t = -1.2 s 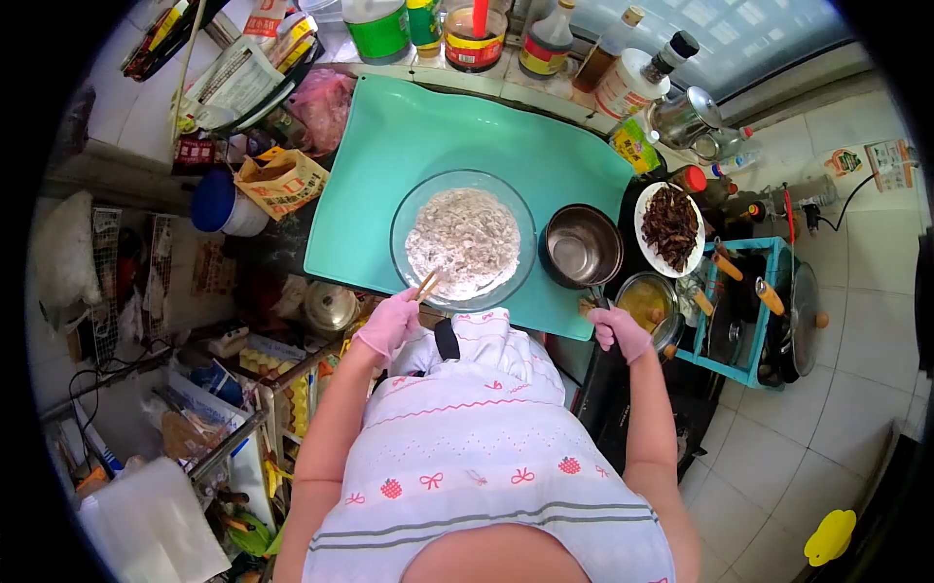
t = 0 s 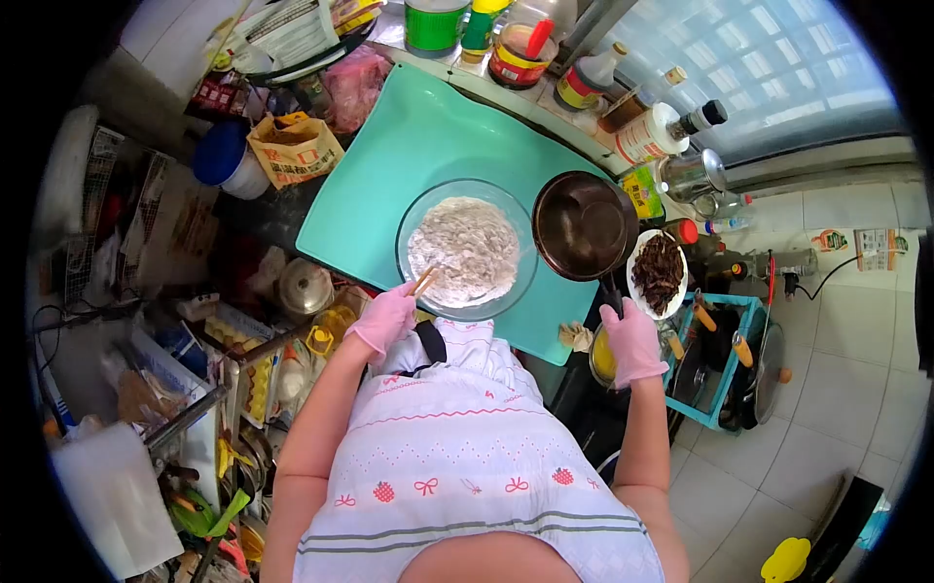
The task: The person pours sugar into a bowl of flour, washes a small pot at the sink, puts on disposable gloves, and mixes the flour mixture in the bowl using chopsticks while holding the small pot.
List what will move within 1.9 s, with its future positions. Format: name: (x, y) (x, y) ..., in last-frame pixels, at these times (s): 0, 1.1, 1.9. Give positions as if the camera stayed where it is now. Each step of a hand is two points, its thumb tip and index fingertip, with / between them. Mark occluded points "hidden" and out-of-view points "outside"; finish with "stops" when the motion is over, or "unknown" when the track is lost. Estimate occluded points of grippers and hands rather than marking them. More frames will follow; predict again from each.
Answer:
small dark saucepan with black handle: (585, 226) (501, 166) (486, 244)
pair of wooden chopsticks: (423, 281) (408, 286) (389, 281)
left hand: (415, 304)/(416, 284) (401, 306)/(400, 289) (380, 304)/(381, 284)
right hand: (607, 307)/(619, 308) (540, 242)/(558, 243) (537, 326)/(556, 325)

